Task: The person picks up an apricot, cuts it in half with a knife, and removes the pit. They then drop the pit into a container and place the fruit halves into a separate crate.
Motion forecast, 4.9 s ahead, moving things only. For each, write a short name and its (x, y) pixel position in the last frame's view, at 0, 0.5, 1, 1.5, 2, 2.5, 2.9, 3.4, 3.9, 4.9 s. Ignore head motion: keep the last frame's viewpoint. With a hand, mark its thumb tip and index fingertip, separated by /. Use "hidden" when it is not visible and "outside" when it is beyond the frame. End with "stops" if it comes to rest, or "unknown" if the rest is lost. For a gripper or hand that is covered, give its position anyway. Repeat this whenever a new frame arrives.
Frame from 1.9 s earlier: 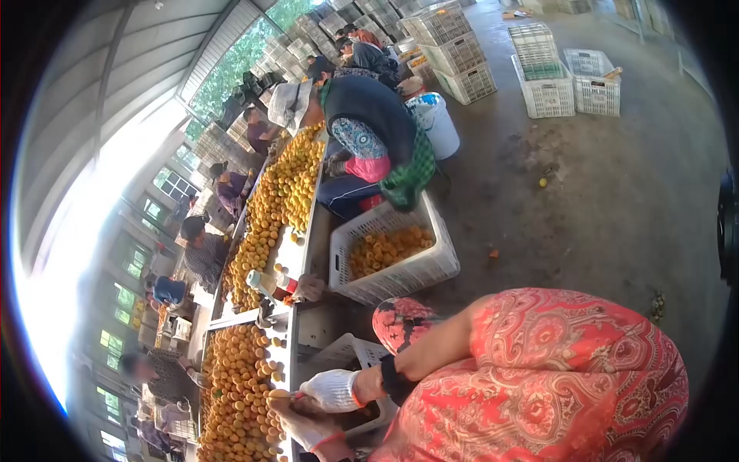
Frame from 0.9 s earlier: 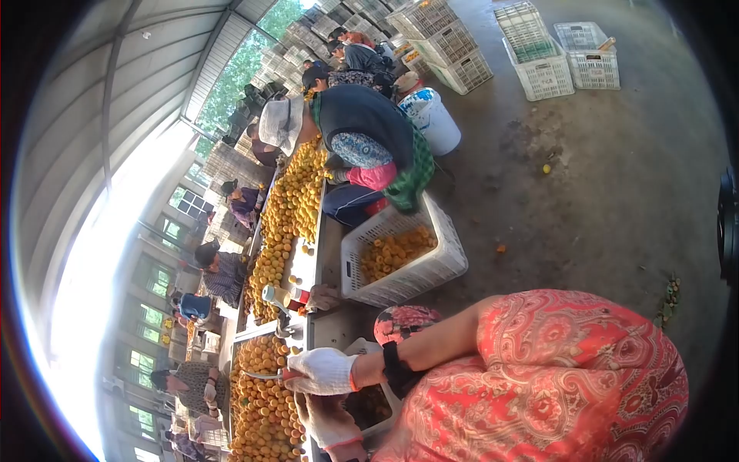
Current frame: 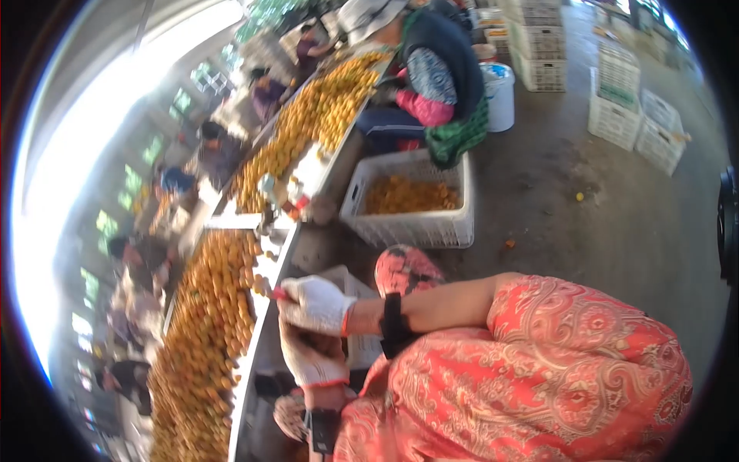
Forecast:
red-handled curved knife: (269, 291) (255, 314) (257, 296) (243, 296) (256, 309) (254, 296) (276, 286) (277, 283) (279, 294) (289, 291)
orange apricot: hidden hidden (268, 345) (273, 348) (277, 354) (280, 360) (278, 356) (276, 353) (288, 351) (280, 359)
left hand: (281, 312)/(296, 300) (270, 323)/(285, 317) (253, 338)/(268, 322) (256, 343)/(270, 339) (253, 343)/(265, 333) (257, 347)/(259, 335) (258, 351)/(264, 341) (256, 346)/(265, 335) (274, 344)/(282, 338) (269, 359)/(278, 337)
right hand: (278, 300)/(287, 302) (270, 325)/(271, 315) (263, 313)/(266, 311) (238, 321)/(248, 316) (241, 339)/(258, 338) (241, 322)/(252, 333) (252, 308)/(257, 317) (254, 305)/(262, 317) (257, 320)/(271, 326) (263, 306)/(270, 326)

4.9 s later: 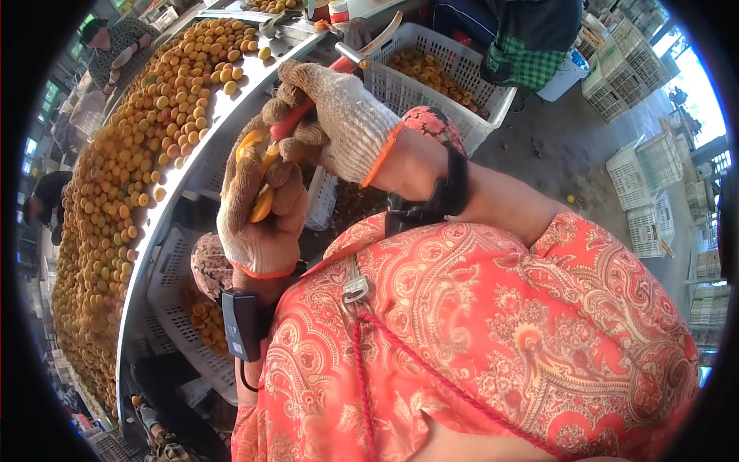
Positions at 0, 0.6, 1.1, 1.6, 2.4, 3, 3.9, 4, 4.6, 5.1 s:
red-handled curved knife: (351, 60) (299, 120) (270, 161) (259, 161) (279, 108) (286, 96) (226, 115) (231, 114) (236, 119) (240, 109)
orange apricot: (256, 167) (265, 168) (259, 204) (155, 294) hidden hidden hidden hidden hidden hidden
orange apricot: hidden hidden hidden hidden hidden hidden (192, 113) (190, 113) (197, 110) (213, 90)
left hand: (241, 160)/(270, 130) (270, 173)/(259, 166) (236, 175)/(265, 192) (140, 286)/(140, 283) (172, 129)/(173, 121) (186, 115)/(188, 114) (194, 119)/(187, 96) (193, 115)/(182, 93) (201, 117)/(199, 96) (193, 100)/(227, 85)
right hand: (288, 64)/(275, 103) (254, 125)/(258, 142) (263, 173)/(245, 170) (241, 189)/(251, 186) (282, 126)/(279, 128) (290, 107)/(288, 107) (233, 137)/(242, 127) (234, 135)/(245, 128) (236, 146)/(252, 137) (241, 124)/(246, 107)

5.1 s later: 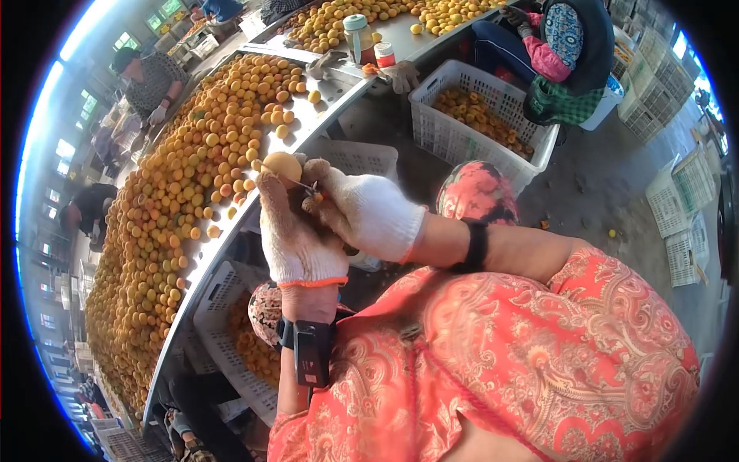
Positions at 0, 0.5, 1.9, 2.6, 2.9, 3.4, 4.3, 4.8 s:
red-handled curved knife: (309, 188) (313, 181) (325, 135) (314, 155) (332, 123) (322, 142) (400, 84) (389, 95)
orange apricot: (282, 170) (289, 162) (314, 169) (307, 198) (314, 212) (326, 205) (355, 216) (353, 212)
left hand: (263, 181)/(295, 163) (266, 172)/(296, 155) (314, 170)/(325, 153) (283, 197)/(305, 189) (294, 190)/(321, 191) (319, 191)/(333, 197) (369, 216)/(357, 188) (375, 203)/(367, 187)
right hand: (313, 205)/(314, 184) (321, 199)/(320, 174) (315, 151)/(332, 150) (297, 172)/(306, 182) (319, 134)/(326, 159) (313, 163)/(328, 171) (350, 89)/(354, 130) (342, 88)/(354, 134)

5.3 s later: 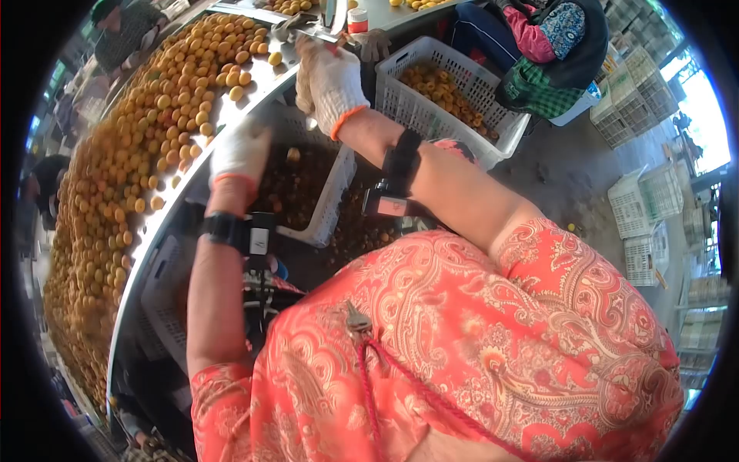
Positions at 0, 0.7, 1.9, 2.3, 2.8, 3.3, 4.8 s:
red-handled curved knife: (326, 38) hidden (322, 121) (321, 122) (312, 104) (299, 102) (342, 47)
left hand: (264, 134)/(257, 132) (298, 244)/(297, 226) (130, 151)/(130, 139) (266, 76)/(273, 58) (193, 118)/(192, 114) (188, 112)/(185, 108) (106, 256)/(99, 266)
right hand: (306, 42)/(307, 62) outside (331, 136)/(333, 135) (330, 130)/(337, 129) (322, 108)/(328, 107) (305, 107)/(312, 105) (337, 54)/(338, 47)

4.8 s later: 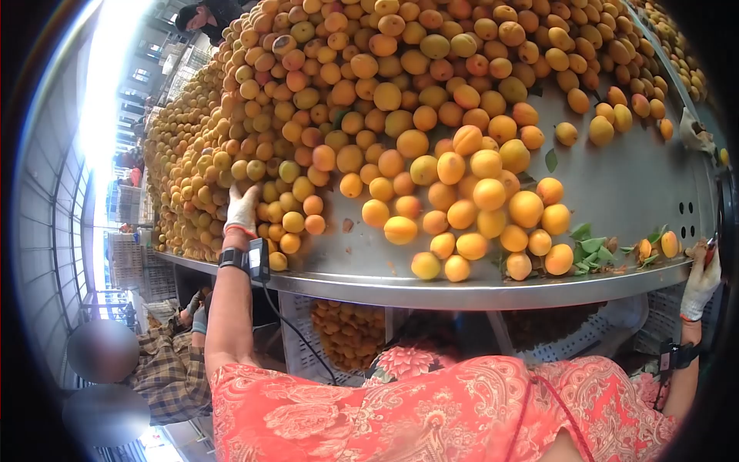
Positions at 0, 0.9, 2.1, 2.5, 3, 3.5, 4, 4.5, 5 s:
red-handled curved knife: (709, 248) (709, 245) (703, 245) (703, 247) (699, 239) (697, 230) (696, 218) (695, 327) hidden
yellow apricot: hidden hidden hidden hidden hidden hidden hidden (616, 220) outside
left hand: (258, 182)/(240, 175) (398, 89)/(385, 73) (411, 110)/(384, 71) (304, 41)/(277, 31) (337, 40)/(333, 33) (453, 52)/(447, 39) (516, 98)/(489, 42) (597, 247)/(629, 208) unknown
right hand: (702, 249)/(706, 236) (699, 246)/(707, 234) (696, 247)/(706, 236) (695, 247)/(705, 239) (699, 245)/(704, 242) (696, 240)/(703, 245) (693, 236)/(699, 234) (677, 355)/(683, 341) outside

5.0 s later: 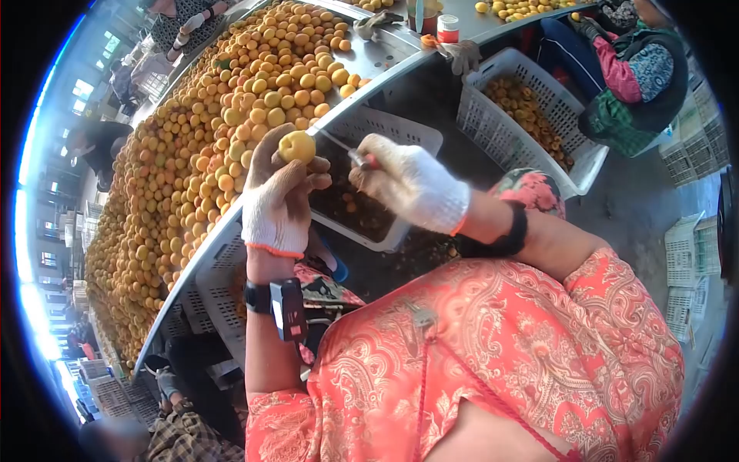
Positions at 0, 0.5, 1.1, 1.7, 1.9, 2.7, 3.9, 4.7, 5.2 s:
red-handled curved knife: (353, 155) (356, 204) (359, 208) (357, 207) hidden hidden (421, 192) (348, 173) (354, 206)
yellow apricot: (297, 148) (310, 198) (321, 195) (321, 200) (326, 198) (327, 185) (370, 215) hidden hidden
left hand: (304, 163)/(295, 127) (325, 217)/(301, 172) (331, 210)/(309, 171) (335, 211)/(306, 172) (317, 203)/(321, 177) (338, 198)/(318, 163) (349, 240)/(367, 186) (334, 194)/(368, 159) (335, 203)/(370, 182)
right hand: (357, 181)/(360, 167) (367, 229)/(370, 215) (362, 236)/(377, 224) (364, 234)/(373, 222) (363, 233)/(370, 220) (367, 230)/(371, 228) (410, 234)/(430, 210) (353, 211)/(376, 192) (364, 240)/(385, 215)

